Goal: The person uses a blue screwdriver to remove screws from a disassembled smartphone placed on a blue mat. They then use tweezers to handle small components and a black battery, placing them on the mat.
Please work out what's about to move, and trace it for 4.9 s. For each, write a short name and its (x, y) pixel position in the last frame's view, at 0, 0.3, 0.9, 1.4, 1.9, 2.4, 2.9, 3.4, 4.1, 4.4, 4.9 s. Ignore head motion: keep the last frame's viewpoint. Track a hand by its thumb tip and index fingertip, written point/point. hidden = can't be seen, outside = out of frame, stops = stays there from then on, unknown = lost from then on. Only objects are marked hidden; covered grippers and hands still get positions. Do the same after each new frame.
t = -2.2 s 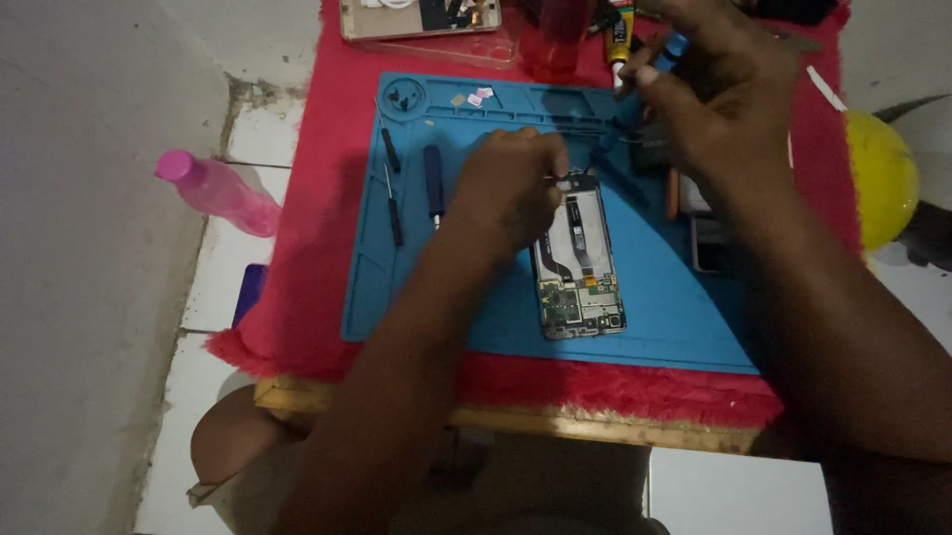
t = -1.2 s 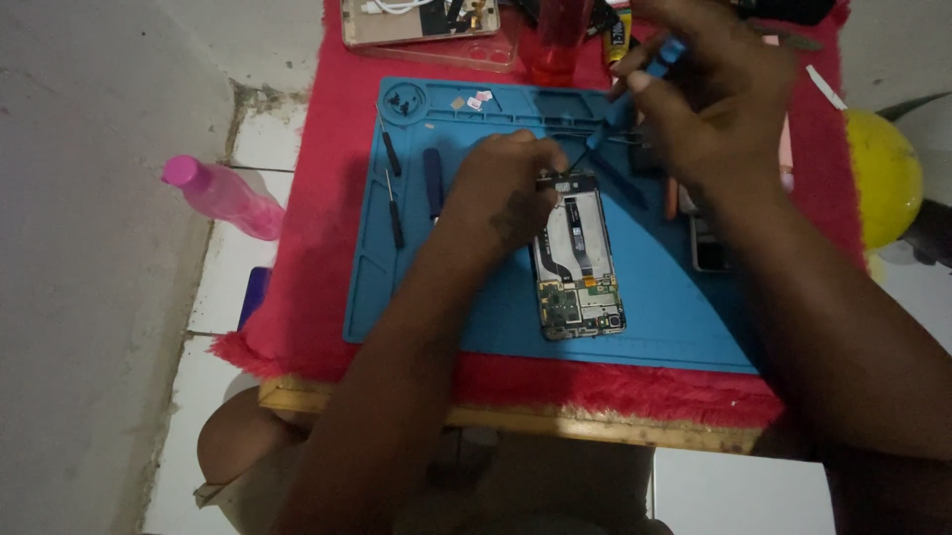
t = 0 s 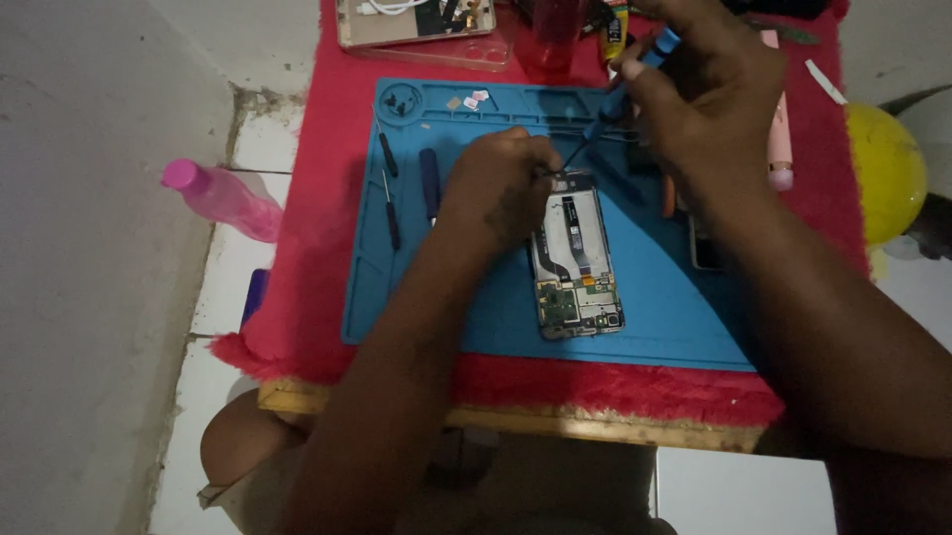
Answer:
blue screwdriver: (617, 98) (620, 99) (608, 97) (601, 109) (639, 82) (621, 189) (614, 196) stops
black phone battery: (641, 150) (641, 150) (641, 150) (641, 150) (641, 150) (641, 150) (641, 150) (666, 129) (670, 114) (667, 113) (700, 78)
left hand: (550, 179)/(559, 171) (553, 179)/(558, 175) (552, 172)/(555, 177) (551, 174)/(561, 172) (551, 174)/(556, 177) (571, 192)/(569, 163) (582, 209)/(567, 160) (579, 201)/(568, 170) (656, 193)/(648, 132) (652, 201)/(647, 152) (602, 171)/(619, 125)
right hand: (629, 53)/(637, 4) (624, 52)/(628, 7) (618, 76)/(620, 3) (592, 107)/(598, 34) (668, 34)/(677, 17) (604, 158)/(583, 120) (664, 72)/(668, 37) (665, 98)/(654, 38) (646, 122)/(660, 35) (657, 127)/outside (697, 64)/outside

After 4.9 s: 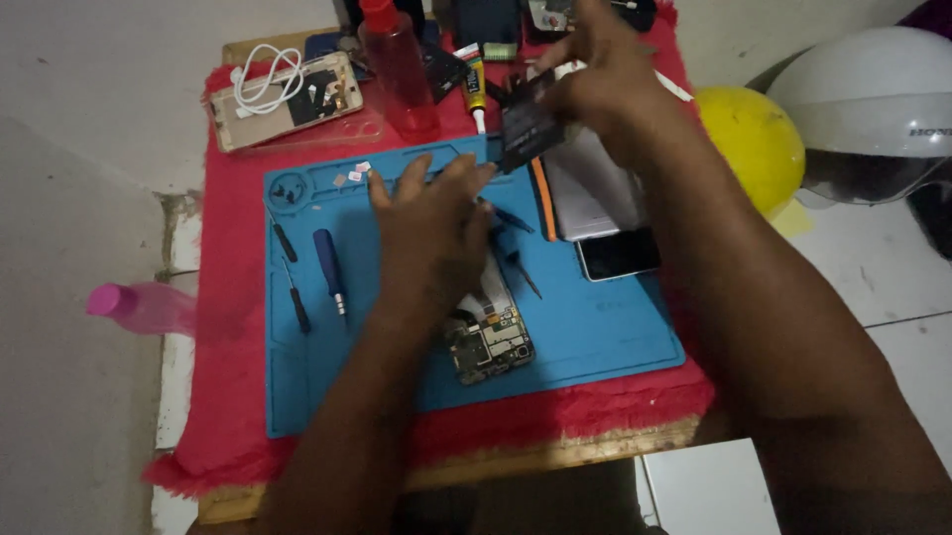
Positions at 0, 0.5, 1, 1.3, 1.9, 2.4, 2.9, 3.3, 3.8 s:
blue screwdriver: (506, 242) (506, 242) (506, 242) (506, 242) (506, 242) (494, 236) (527, 163) (538, 104) (533, 107)
black phone battery: (530, 122) (483, 121) (421, 176) (410, 186) (390, 197) (408, 208) stops
left hand: (487, 212)/(490, 168) (437, 159)/(395, 106) (401, 176)/(369, 124) (390, 182)/(385, 155) (363, 191)/(359, 178) (376, 183)/(375, 186) (384, 199)/(385, 194) (391, 202)/(394, 193) (402, 201)/(395, 195)
right hand: (545, 100)/(548, 9) (502, 93)/outside (537, 90)/(511, 43) (524, 134)/(528, 118) (472, 188)/(497, 178) (457, 203)/(486, 196) (513, 95)/(517, 120) (546, 70)/(542, 62) (533, 81)/(531, 72)

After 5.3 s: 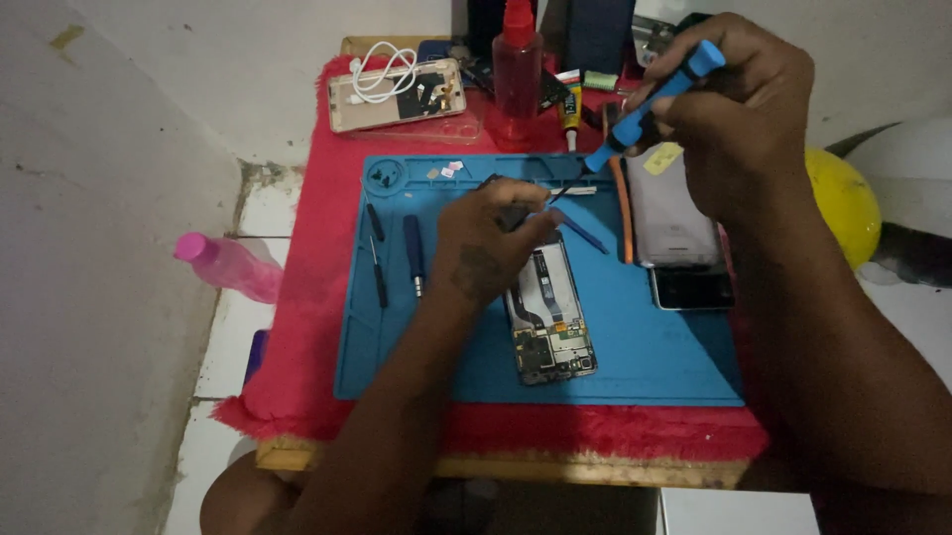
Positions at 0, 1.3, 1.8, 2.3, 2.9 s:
left hand: (558, 212)/(549, 206) (545, 207)/(547, 208) (546, 207)/(548, 214) (533, 202)/(538, 206) (532, 192)/(548, 189)
right hand: (651, 94)/(650, 72) (647, 90)/(645, 70) (665, 72)/(676, 3) (665, 63)/(678, 49) (669, 63)/(689, 40)

